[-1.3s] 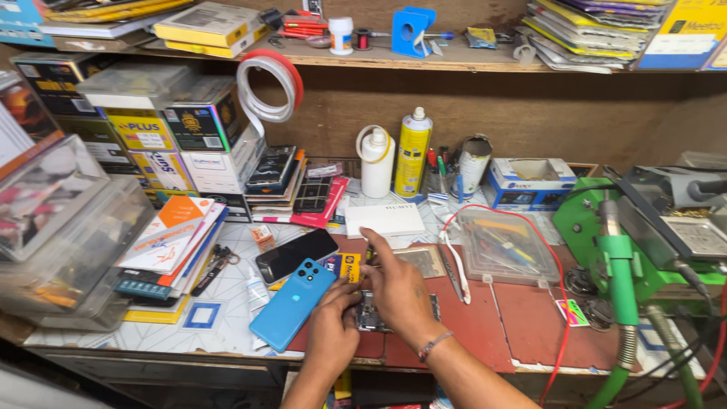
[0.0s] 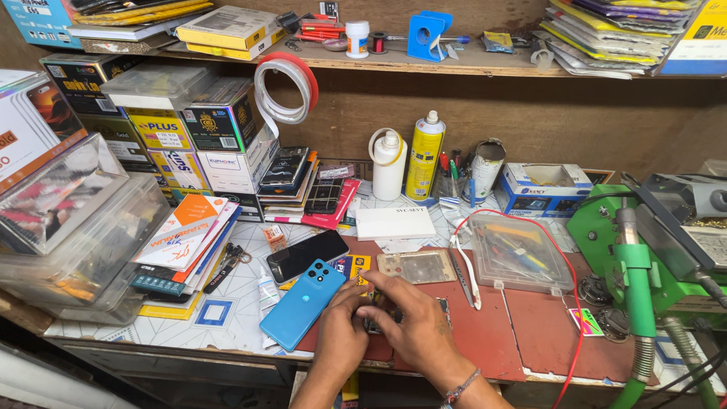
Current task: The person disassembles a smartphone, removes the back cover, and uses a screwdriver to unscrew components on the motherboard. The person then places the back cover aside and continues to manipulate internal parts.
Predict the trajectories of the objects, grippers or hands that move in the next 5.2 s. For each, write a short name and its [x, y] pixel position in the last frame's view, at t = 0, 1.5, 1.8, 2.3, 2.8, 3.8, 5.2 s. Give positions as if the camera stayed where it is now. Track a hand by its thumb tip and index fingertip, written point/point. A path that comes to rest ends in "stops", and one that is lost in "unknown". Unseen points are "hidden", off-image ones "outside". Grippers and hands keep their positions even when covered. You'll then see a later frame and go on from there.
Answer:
black and yellow screwdriver: [369, 298] [376, 291] [380, 293] [400, 261] [385, 259] [373, 265] [370, 259]
right hand: [363, 313]/[367, 271] [372, 299]/[373, 263] [374, 301]/[375, 265] [394, 268]/[397, 229] [382, 266]/[378, 229] [373, 271]/[357, 239] [367, 269]/[364, 231]

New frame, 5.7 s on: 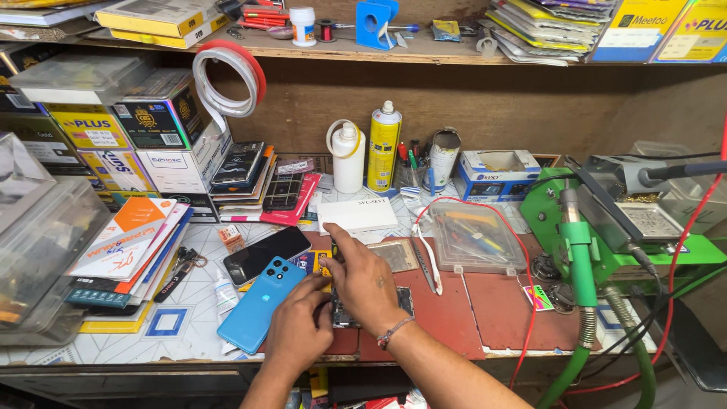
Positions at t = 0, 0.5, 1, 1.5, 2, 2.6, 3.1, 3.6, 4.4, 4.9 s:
black and yellow screwdriver: [335, 253] [334, 245] [339, 253] [358, 255] [363, 284] [330, 301] [325, 295] [332, 288] stops
left hand: [326, 307]/[331, 298] [325, 307]/[330, 298] [324, 306]/[330, 299] [325, 304]/[329, 298] [321, 302]/[330, 289] [317, 309]/[325, 297] [316, 308]/[326, 289] stops
right hand: [327, 261]/[330, 224] [330, 257]/[330, 217] [330, 262]/[332, 225] [348, 263]/[360, 222] [351, 290]/[367, 249] [330, 313]/[315, 273] [320, 308]/[312, 270] [333, 301]/[315, 263] [333, 305]/[318, 258] [319, 302]/[320, 260]

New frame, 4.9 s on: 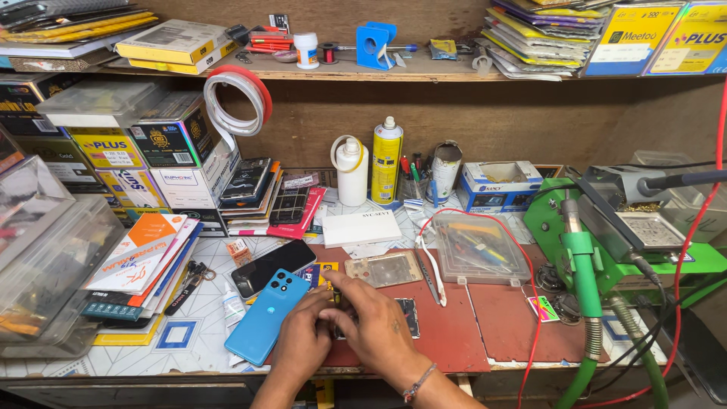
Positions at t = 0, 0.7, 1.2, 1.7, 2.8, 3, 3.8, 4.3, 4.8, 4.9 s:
black and yellow screwdriver: [336, 298] [339, 299] [368, 276] [367, 279] [342, 285] [336, 288] [342, 280] stops
left hand: [324, 317]/[335, 300] [324, 317]/[333, 295] [324, 314]/[335, 306] [327, 313]/[335, 306] [326, 315]/[335, 307] [325, 314]/[335, 307] [325, 312]/[335, 289] [320, 310]/[333, 280] [326, 301]/[332, 281] [330, 298]/[331, 283]
right hand: [326, 314]/[327, 273] [328, 314]/[331, 272] [362, 284]/[370, 244] [360, 286]/[370, 246] [338, 296]/[338, 260] [341, 299]/[325, 265] [336, 290]/[332, 257] [339, 289]/[336, 256] [345, 294]/[335, 260] [345, 294]/[336, 258]

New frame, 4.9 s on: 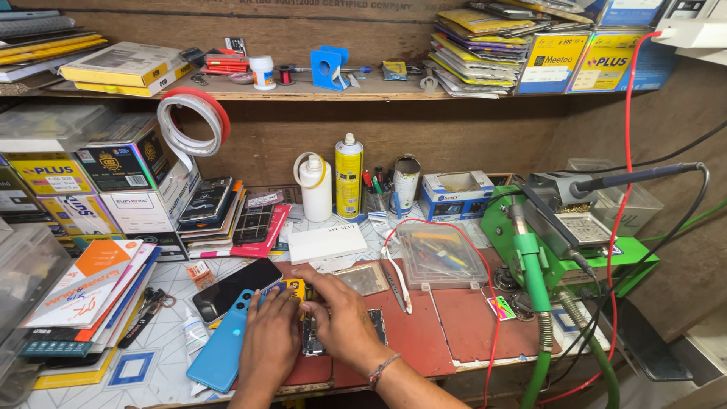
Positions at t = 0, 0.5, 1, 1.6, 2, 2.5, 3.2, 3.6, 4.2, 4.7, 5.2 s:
right hand: [307, 306]/[297, 271] [309, 306]/[302, 268] [298, 305]/[285, 270] [298, 304]/[293, 273] [302, 305]/[294, 266] [298, 307]/[299, 270] [299, 300]/[295, 262] [307, 300]/[310, 259] [310, 296]/[312, 258] [308, 294]/[310, 258] [297, 292]/[290, 258]

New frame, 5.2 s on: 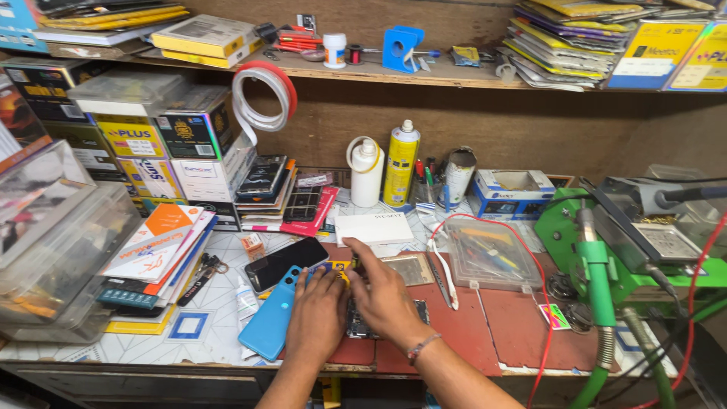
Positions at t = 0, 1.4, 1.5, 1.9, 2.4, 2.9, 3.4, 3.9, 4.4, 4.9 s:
black and yellow screwdriver: [353, 266] [358, 263] [362, 257] [356, 260] [362, 262] [358, 263] [356, 261] [360, 265] [366, 268] [377, 276]
right hand: [351, 275]/[347, 240] [349, 273]/[354, 236] [358, 268]/[360, 229] [350, 269]/[352, 234] [349, 272]/[357, 238] [351, 273]/[353, 237] [352, 271]/[353, 234] [356, 277]/[356, 238] [364, 277]/[362, 238] [374, 285]/[377, 246]

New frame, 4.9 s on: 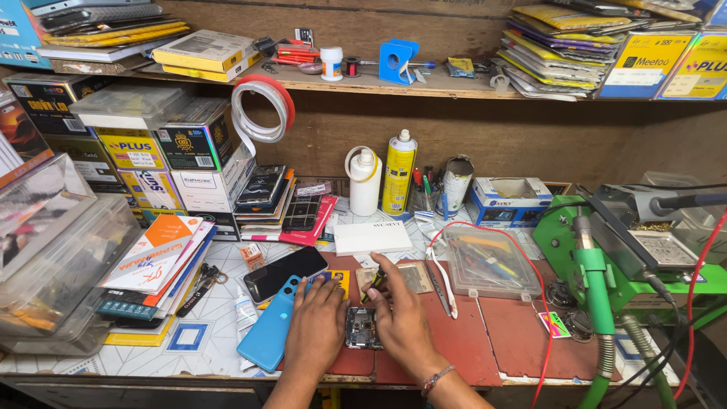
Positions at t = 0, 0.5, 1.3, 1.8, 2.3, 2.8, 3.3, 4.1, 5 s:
black and yellow screwdriver: [375, 284] [370, 290] [355, 287] [357, 284] [354, 285] [355, 281] [361, 282] [357, 282] [355, 280]
right hand: [372, 293]/[374, 254] [367, 299]/[367, 260] [344, 300]/[349, 261] [354, 298]/[347, 259] [346, 301]/[346, 259] [346, 288]/[347, 250] [352, 291]/[354, 255] [346, 294]/[350, 256] [350, 292]/[347, 254]

